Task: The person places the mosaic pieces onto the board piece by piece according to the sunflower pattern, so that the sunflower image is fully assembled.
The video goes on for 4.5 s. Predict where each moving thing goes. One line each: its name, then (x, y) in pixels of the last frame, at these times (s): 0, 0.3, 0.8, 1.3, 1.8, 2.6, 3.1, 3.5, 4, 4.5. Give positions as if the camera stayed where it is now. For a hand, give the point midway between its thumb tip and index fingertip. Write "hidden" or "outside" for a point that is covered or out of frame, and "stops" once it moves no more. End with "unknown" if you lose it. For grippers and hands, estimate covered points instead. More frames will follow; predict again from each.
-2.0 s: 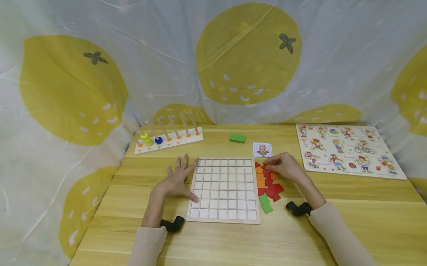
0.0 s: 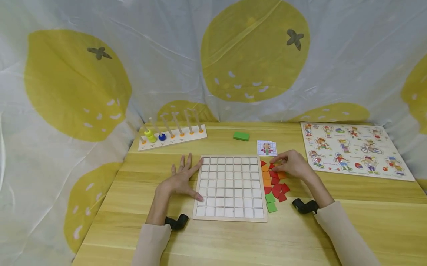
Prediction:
red triangle tile: (272, 166) (272, 166) (249, 166) (237, 168) stops
right hand: (268, 167) (268, 167) (246, 168) (232, 168) (232, 168) (236, 163) (269, 166) (277, 169) (275, 168) (273, 168)

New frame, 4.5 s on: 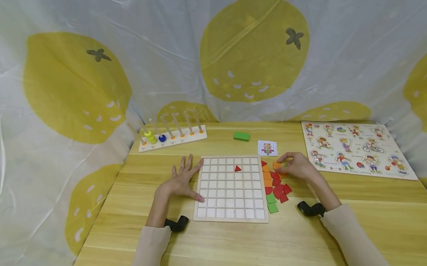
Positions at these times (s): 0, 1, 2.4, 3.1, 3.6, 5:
orange square tile: (278, 166) (273, 163) (229, 168) stops
right hand: (273, 168) (271, 166) (226, 170) (256, 162) (262, 164) (267, 165)

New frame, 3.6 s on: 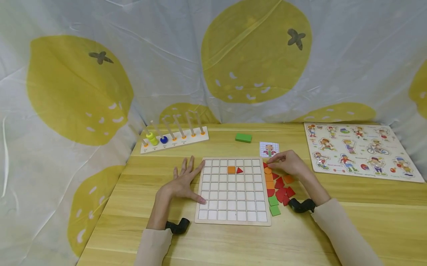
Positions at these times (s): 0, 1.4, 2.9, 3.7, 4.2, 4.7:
red triangle tile: (266, 165) (271, 166) (228, 167) (224, 170) stops
right hand: (264, 165) (269, 166) (226, 168) (219, 170) (219, 171) (240, 164)

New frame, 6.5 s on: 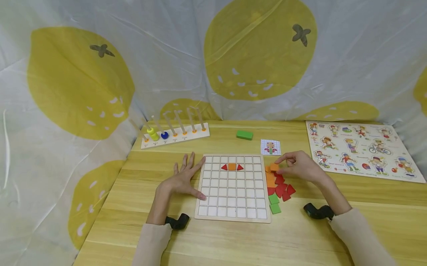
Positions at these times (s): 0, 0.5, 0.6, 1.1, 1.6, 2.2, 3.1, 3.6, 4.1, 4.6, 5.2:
orange square tile: (274, 167) (243, 173) stops
right hand: (272, 170) (241, 176) (241, 176) (239, 176) (237, 175) (269, 170) (270, 166) (272, 168) (270, 170) (269, 170) (269, 167)

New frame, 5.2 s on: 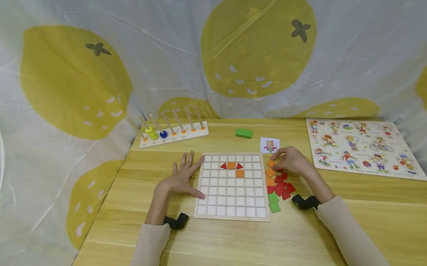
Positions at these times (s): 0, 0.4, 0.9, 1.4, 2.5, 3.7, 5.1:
orange round tile: (271, 163) (265, 161) (234, 173) stops
right hand: (268, 166) (261, 164) (231, 175) (228, 175) (253, 169) (276, 173) (273, 169)

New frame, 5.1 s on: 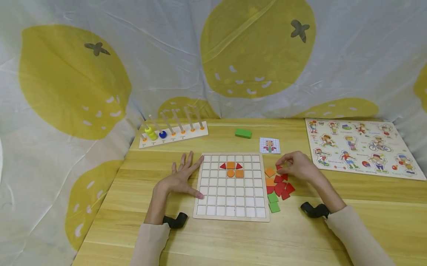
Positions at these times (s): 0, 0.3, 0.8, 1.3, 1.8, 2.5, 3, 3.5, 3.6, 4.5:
red triangle tile: (279, 168) (271, 166) (241, 180) stops
orange square tile: (270, 172) (270, 172) (270, 172) (270, 172) (270, 172) (270, 172) (271, 171) (273, 171) (269, 169) (232, 181)
right hand: (273, 169) (265, 169) (235, 183) (235, 182) (236, 180) (268, 173) (266, 173) (269, 172) (265, 172) (229, 184)

